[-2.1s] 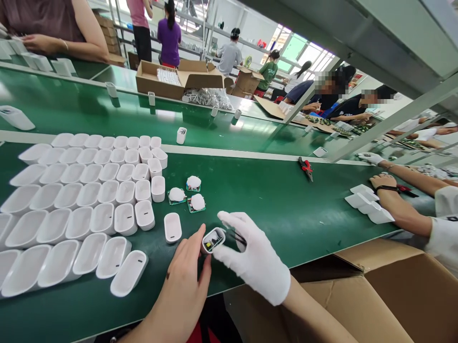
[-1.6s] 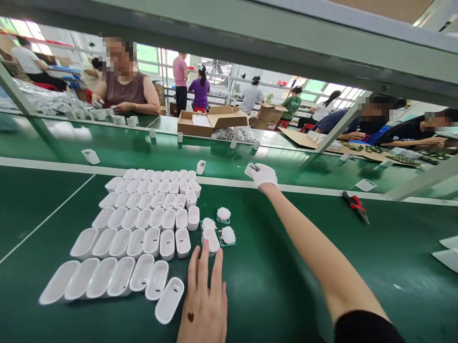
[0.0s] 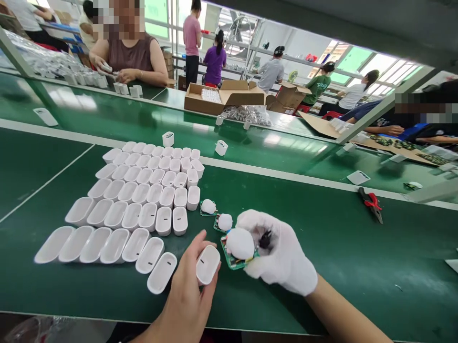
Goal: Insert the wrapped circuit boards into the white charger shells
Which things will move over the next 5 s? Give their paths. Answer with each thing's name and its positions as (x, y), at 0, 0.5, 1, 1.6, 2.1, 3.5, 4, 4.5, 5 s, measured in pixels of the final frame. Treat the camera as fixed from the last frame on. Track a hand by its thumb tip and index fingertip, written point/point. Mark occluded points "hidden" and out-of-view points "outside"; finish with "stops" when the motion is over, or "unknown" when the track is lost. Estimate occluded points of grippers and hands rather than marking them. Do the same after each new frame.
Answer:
white charger shell: (208, 265) (209, 262) (213, 262) (216, 262) (214, 254) (215, 255) (215, 255) (217, 258) (280, 162)
white charger shell: (162, 272) (162, 272) (162, 272) (162, 272) (162, 272) (162, 272) (162, 272) (162, 272) (198, 270)
wrapped circuit board: (240, 246) (221, 263) (220, 264) (219, 265) (214, 255) (215, 256) (215, 256) (219, 254) hidden
black tweezers: (266, 240) (252, 275) (256, 269) (233, 240) (227, 236) (232, 235) (230, 233) (230, 264) hidden
left hand: (210, 262)/(203, 231) (198, 267)/(201, 230) (201, 266)/(205, 230) (213, 264)/(213, 235) (210, 262)/(196, 221) (209, 260)/(197, 220) (208, 260)/(197, 220) (170, 287)/(180, 276) (204, 271)/(201, 285)
right hand: (235, 264)/(241, 230) (230, 264)/(218, 263) (223, 270)/(211, 247) (207, 256)/(213, 262) (248, 232)/(224, 231) (236, 228)/(223, 235) (235, 228)/(220, 236) (219, 249)/(211, 245) (280, 157)/(283, 154)

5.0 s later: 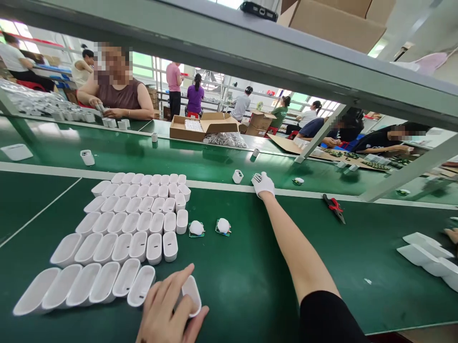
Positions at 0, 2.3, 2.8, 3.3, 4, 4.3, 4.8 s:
white charger shell: (255, 180) (190, 180) stops
white charger shell: (191, 295) (182, 293) (182, 293) (182, 293) (191, 294) (191, 298) (194, 300)
wrapped circuit board: (223, 226) (223, 226) (223, 226) (223, 226) (207, 282) (200, 294) (200, 296)

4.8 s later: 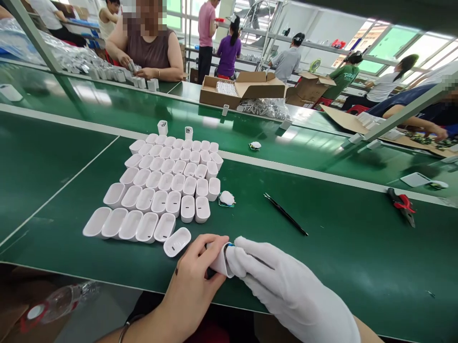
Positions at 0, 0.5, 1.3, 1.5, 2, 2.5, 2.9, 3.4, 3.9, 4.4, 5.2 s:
white charger shell: (223, 260) (222, 257) (228, 259) (227, 258) (229, 264) (230, 257) (231, 254) (232, 251) (232, 250) (236, 253) (261, 137)
wrapped circuit board: (234, 260) (231, 258) (230, 260) (229, 261) (228, 268) (229, 260) (228, 258) (229, 259) (230, 260) (229, 259) (265, 140)
wrapped circuit board: (255, 146) (255, 146) (255, 146) (255, 146) (255, 146) (255, 146) (255, 146) (255, 146) (255, 146) (255, 146) (141, 118)
black tweezers: (286, 214) (286, 214) (286, 214) (286, 214) (286, 214) (277, 220) (270, 248) (253, 251) (256, 239) (267, 233) (277, 226)
left hand: (215, 262)/(230, 241) (213, 262)/(229, 239) (222, 268)/(229, 240) (221, 265)/(229, 238) (219, 266)/(233, 243) (217, 269)/(229, 235) (222, 263)/(231, 240) (221, 263)/(232, 242) (220, 263)/(231, 245) (222, 259)/(230, 238) (145, 118)/(127, 105)
right hand: (250, 255)/(229, 260) (240, 258)/(230, 267) (239, 235)/(228, 210) (222, 234)/(212, 217) (273, 243)/(258, 226) (286, 222)/(273, 213) (283, 240)/(260, 244) (271, 242)/(253, 249) (277, 234)/(257, 240) (284, 231)/(265, 228) (260, 139)/(262, 138)

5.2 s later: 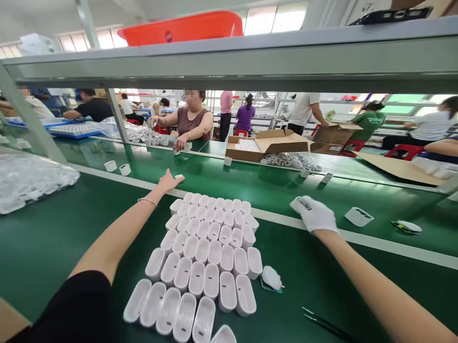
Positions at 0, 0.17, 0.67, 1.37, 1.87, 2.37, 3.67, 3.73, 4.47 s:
white charger shell: (299, 204) (293, 202) (196, 201) stops
white charger shell: (224, 335) (226, 342) outside outside outside outside outside outside outside
wrapped circuit board: (271, 279) (271, 279) (284, 283) (282, 282) (278, 342) outside outside outside outside
wrapped circuit board: (179, 177) (177, 177) outside outside stops
black tweezers: (332, 326) (332, 326) (332, 326) (332, 326) (332, 326) (332, 326) (332, 326) (332, 326) outside
left hand: (183, 179)/(170, 169) (184, 178)/(174, 167) outside outside outside outside outside outside outside
right hand: (296, 201)/(297, 198) (291, 206)/(291, 195) (299, 291)/(272, 256) (284, 286)/(282, 271) outside/(286, 330) outside outside outside/(275, 337) outside

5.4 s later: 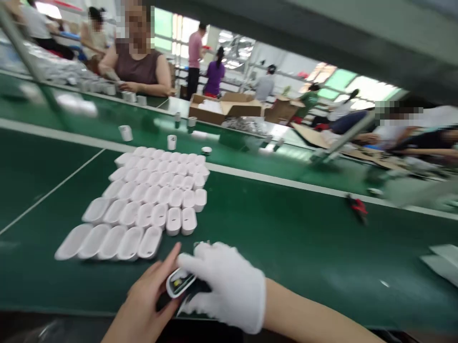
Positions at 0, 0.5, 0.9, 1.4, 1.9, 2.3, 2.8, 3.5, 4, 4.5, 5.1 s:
white charger shell: (180, 280) (257, 166) (256, 161) (200, 149) stops
white charger shell: (189, 220) (189, 220) (192, 233) (196, 250) (199, 259) (201, 265) (203, 266) (201, 264) (199, 250) (196, 235) (195, 235)
wrapped circuit board: (200, 248) (200, 248) (200, 248) (212, 251) (226, 251) (215, 267) (210, 266) (209, 265) (207, 253) (204, 242) (228, 227)
wrapped circuit board: (207, 150) (207, 150) (207, 150) (207, 150) (207, 150) (207, 150) (207, 150) (207, 150) (207, 150) (114, 114) (196, 271)
black tweezers: (185, 301) (270, 165) (260, 160) (225, 271) (253, 267) (237, 313) (242, 286) (228, 303) (229, 266) (230, 236) (262, 254)
right hand: (184, 295)/(182, 264) (261, 165)/(260, 169) (256, 164)/(258, 161) (219, 265)/(205, 238) (226, 254)/(227, 242) (224, 268)/(220, 271) (218, 273)/(209, 249) (215, 269)/(210, 273) unknown

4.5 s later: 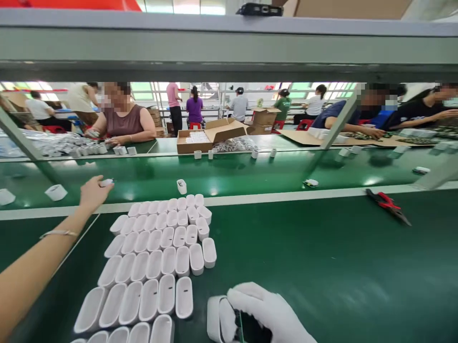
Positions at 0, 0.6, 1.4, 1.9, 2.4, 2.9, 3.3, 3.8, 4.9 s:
white charger shell: (216, 317) (215, 318) (260, 330) outside outside outside outside outside outside
wrapped circuit board: (229, 319) (252, 288) (266, 304) outside outside outside outside outside outside
wrapped circuit board: (107, 183) outside stops
black tweezers: (258, 331) (301, 329) (320, 331) outside outside outside outside outside outside
left hand: (118, 176)/(110, 175) outside/(212, 330) outside/(258, 297) outside/(269, 327) outside/(269, 329) outside/(268, 336) outside outside outside
right hand: (233, 325)/(232, 326) (262, 320)/(252, 278) (279, 337)/(262, 290) outside/(286, 339) outside/(267, 337) outside outside outside outside

